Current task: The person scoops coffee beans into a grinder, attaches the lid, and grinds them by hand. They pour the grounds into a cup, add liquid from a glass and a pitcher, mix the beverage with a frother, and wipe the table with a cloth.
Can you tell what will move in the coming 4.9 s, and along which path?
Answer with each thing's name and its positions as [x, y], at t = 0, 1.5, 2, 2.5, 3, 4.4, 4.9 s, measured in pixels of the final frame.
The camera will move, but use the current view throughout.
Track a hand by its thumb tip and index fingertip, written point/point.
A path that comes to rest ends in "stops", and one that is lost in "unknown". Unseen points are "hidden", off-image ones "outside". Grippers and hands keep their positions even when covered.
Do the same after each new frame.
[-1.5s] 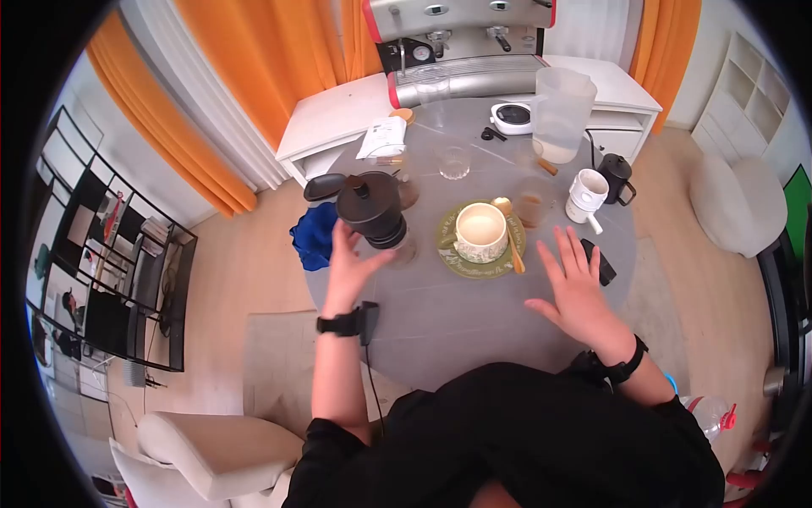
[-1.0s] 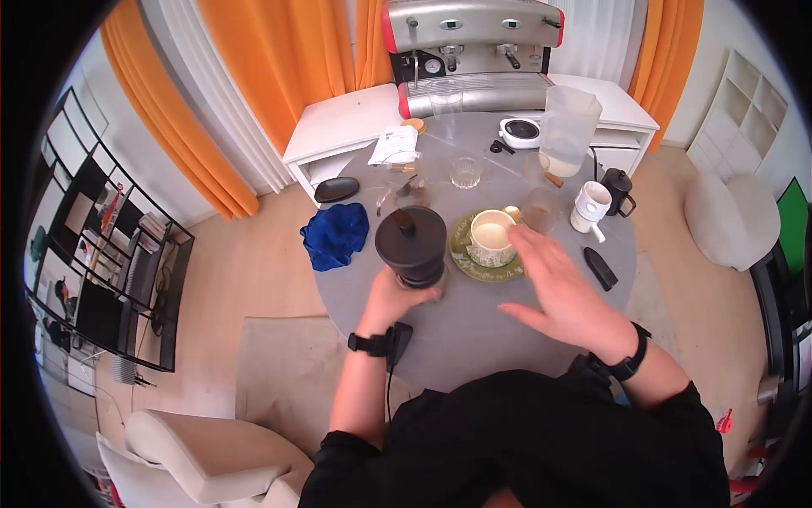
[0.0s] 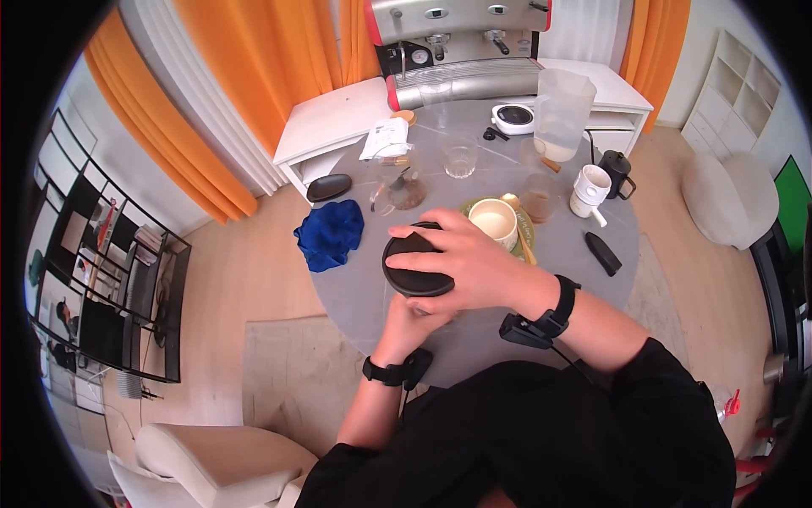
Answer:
black manual coffee grinder: [421, 282] [446, 296] [430, 279] [427, 269] stops
round black grinder lid: [420, 259] [560, 269] stops
gold spoon: [523, 231] [524, 217] [470, 138] [394, 153] [524, 200] [519, 232] [519, 232]
black spoon: [397, 179] [397, 179] [397, 179] [397, 179] [397, 179] [412, 169] [435, 155]
glass jug of coffee beans: [400, 179] [400, 179] [400, 179] [400, 179] [400, 179] [411, 166] [413, 172]
left hand: [454, 310]/[446, 282] [466, 320]/[446, 278] [456, 316]/[439, 277] [376, 278]/[364, 241] [377, 213]/[362, 203] [384, 198]/[389, 214] [383, 197]/[388, 214]
right hand: [417, 301]/[396, 266] [535, 240]/[539, 222] [507, 142]/[503, 135] [408, 127]/[404, 124] [551, 206]/[552, 208] [425, 156]/[432, 161] [470, 141]/[473, 152]

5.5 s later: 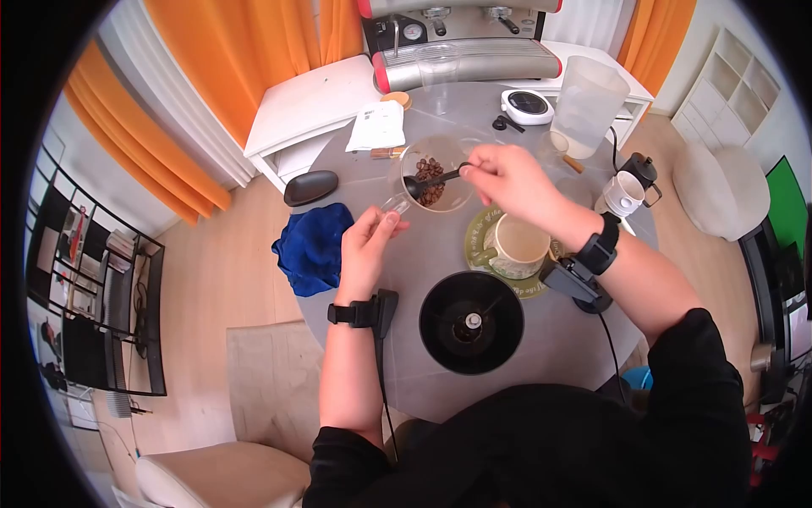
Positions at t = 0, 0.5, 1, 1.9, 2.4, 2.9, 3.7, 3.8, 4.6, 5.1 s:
round black grinder lid: [591, 296] [591, 296] [591, 296] [591, 296] [591, 296] [592, 289] [607, 280] [599, 278] [468, 327] [462, 306]
small black grinder crank knob: [592, 293] [592, 293] [592, 293] [592, 293] [592, 293] hidden hidden hidden hidden [496, 314]
black spoon: [435, 180] [442, 170] [475, 171] [434, 107] [396, 174] stops
glass jug of coffee beans: [435, 175] [437, 179] [405, 186] [402, 180] [394, 178] stops
left hand: [391, 212]/[395, 229] [391, 211]/[394, 227] [374, 204]/[385, 218] [372, 204]/[382, 227] [365, 208]/[380, 225] [352, 221]/[344, 220] [495, 358]/[476, 324] stops
right hand: [463, 172]/[476, 182] [492, 160]/[493, 172] [547, 164]/[545, 180] [496, 88]/[498, 104] [452, 128]/[475, 151] [582, 273]/[592, 249] [620, 288]/[600, 266] [623, 282]/[590, 259] [484, 390]/[473, 291] [504, 324]/[495, 309]

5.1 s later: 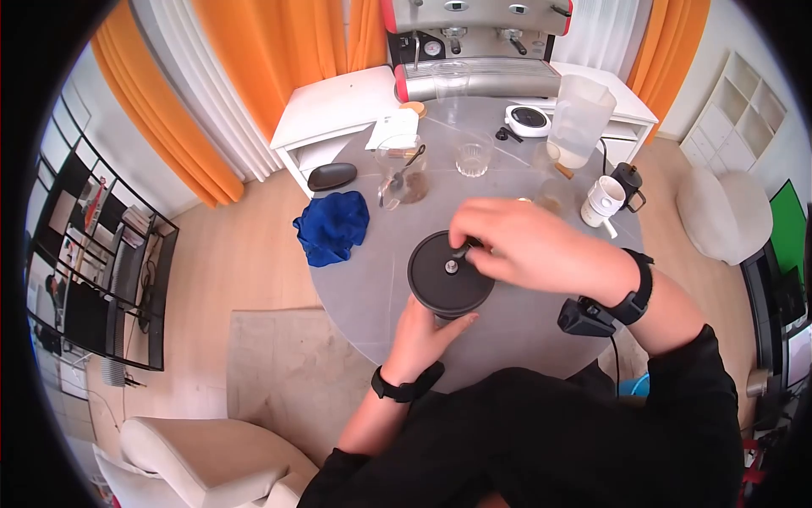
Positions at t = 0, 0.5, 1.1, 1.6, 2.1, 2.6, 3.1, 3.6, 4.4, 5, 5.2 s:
black manual coffee grinder: [449, 290] [450, 291] [448, 287] [450, 290] [450, 292] [453, 294] [449, 297] [451, 295] [523, 309] [541, 317] [544, 327]
round black grinder lid: [450, 272] [451, 271] [449, 272] [451, 271] [451, 269] [455, 271] [449, 275] [452, 266] [535, 265] [557, 278] [557, 287]
small black grinder crank knob: [466, 248] [437, 352] [479, 341] [502, 334] [463, 263] [457, 263] [450, 275] [448, 251] [524, 239] [544, 263] [548, 261]
left hand: [471, 319]/[457, 281] [476, 320]/[454, 269] [466, 317]/[453, 294] [469, 323]/[445, 286] [472, 318]/[449, 274] [470, 320]/[447, 276] [470, 324]/[449, 277] [468, 340]/[451, 288] [529, 358]/[484, 293] [533, 369]/[507, 289] [528, 388]/[527, 304]
right hand: [474, 261]/[466, 246] [489, 303]/[486, 284] [480, 384]/[462, 379] [510, 345]/[497, 335] [462, 273]/[452, 256] [468, 264]/[449, 263] [476, 273]/[450, 270] [461, 329]/[447, 273] [517, 366]/[519, 254] [559, 375]/[528, 293] [568, 380]/[521, 310]

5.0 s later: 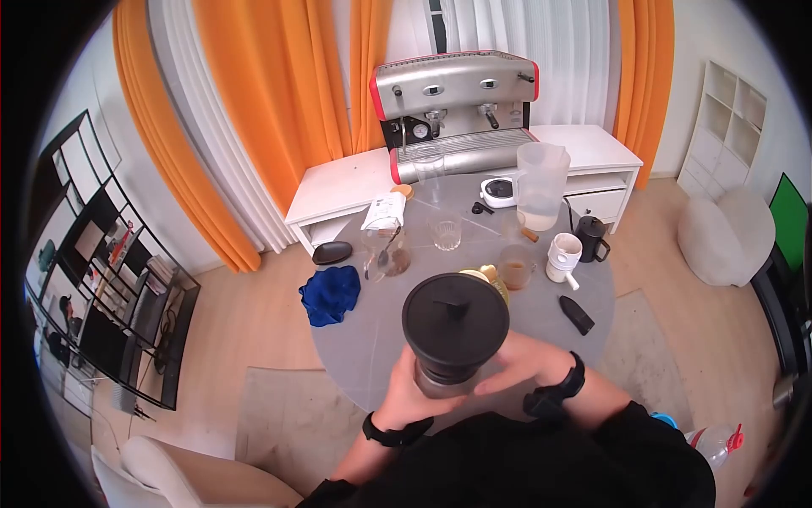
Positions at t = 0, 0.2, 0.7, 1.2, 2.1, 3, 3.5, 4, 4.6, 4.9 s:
black manual coffee grinder: [452, 351] [454, 359] [448, 356] [444, 352] [453, 368] [438, 368] [438, 371] [436, 371] [424, 371] [420, 371]
round black grinder lid: [455, 319] [458, 326] [449, 325] [447, 323] [463, 332] [438, 350] [439, 349] [435, 354] [429, 351] [427, 351]
small black grinder crank knob: [454, 310] [457, 308] [446, 311] [443, 321] [466, 315] [438, 346] [427, 336] hidden hidden hidden
left hand: [463, 399]/[438, 334] [459, 415]/[456, 346] [464, 404]/[451, 340] [463, 391]/[446, 336] [453, 415]/[456, 348] [467, 401]/[458, 358] [451, 401]/[439, 351] [448, 399]/[446, 352] [459, 389]/[447, 356] [462, 389]/[445, 354]
right hand: [471, 399]/[442, 333] [476, 402]/[437, 346] [470, 396]/[433, 331] [451, 389]/[430, 328] [474, 398]/[438, 355] [449, 399]/[428, 331] [448, 353]/[416, 337] [435, 355]/[427, 342] [435, 368]/[428, 347] [430, 364]/[429, 347]

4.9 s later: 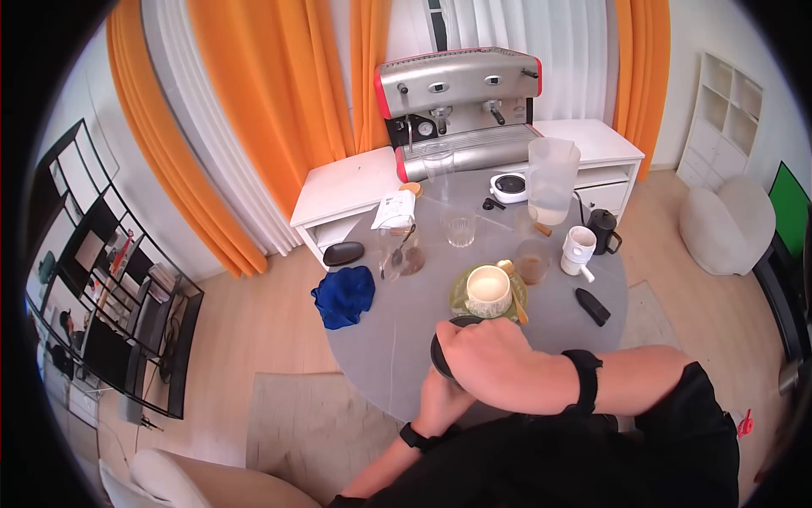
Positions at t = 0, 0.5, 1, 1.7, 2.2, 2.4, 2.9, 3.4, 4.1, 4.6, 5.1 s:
black manual coffee grinder: [447, 368] [464, 370] [463, 372] [462, 369] [464, 366] [464, 366] [464, 367] [459, 368] [466, 362] [465, 365] [457, 373]
right hand: [463, 360]/[463, 343] [475, 363]/[473, 343] [444, 357]/[467, 341] [474, 338]/[469, 335] [473, 344]/[469, 339] [473, 346]/[470, 340] [471, 354]/[467, 337] [452, 360]/[466, 345] [481, 352]/[455, 346] [447, 363]/[455, 341] [443, 337]/[441, 333]

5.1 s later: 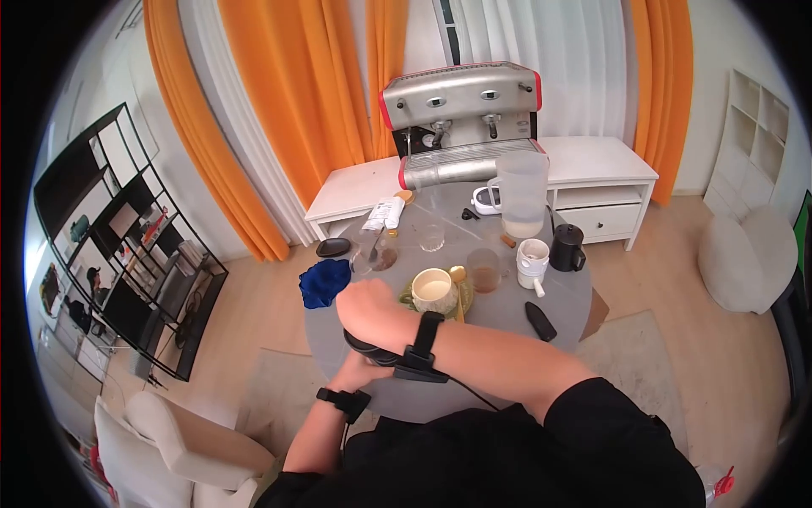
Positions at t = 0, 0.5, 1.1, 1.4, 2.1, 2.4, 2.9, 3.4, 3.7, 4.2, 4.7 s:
black manual coffee grinder: [377, 354] [389, 347] [387, 348] [366, 342] [392, 359] [391, 359] [379, 360] [388, 365] [387, 365] [376, 365] [373, 361]
round black grinder lid: [368, 340] [381, 328] [382, 331] [371, 326] [392, 339] [391, 339] [378, 339] [390, 346] [387, 347] [378, 344] [379, 343]
left hand: [396, 371]/[390, 333] [397, 374]/[398, 336] [397, 377]/[400, 337] [400, 364]/[392, 341] [397, 385]/[405, 346] [400, 386]/[404, 344] [406, 377]/[396, 344] [391, 392]/[399, 349] [393, 391]/[398, 351] [400, 386]/[393, 353] [401, 386]/[395, 355]
right hand: [354, 315]/[356, 313] [372, 327]/[358, 321] [363, 335]/[368, 320] [371, 333]/[371, 320] [369, 348]/[362, 333] [358, 338]/[373, 325] [355, 322]/[373, 327] [360, 351]/[359, 335] [358, 355]/[368, 340] [355, 332]/[371, 335] [358, 340]/[365, 335]

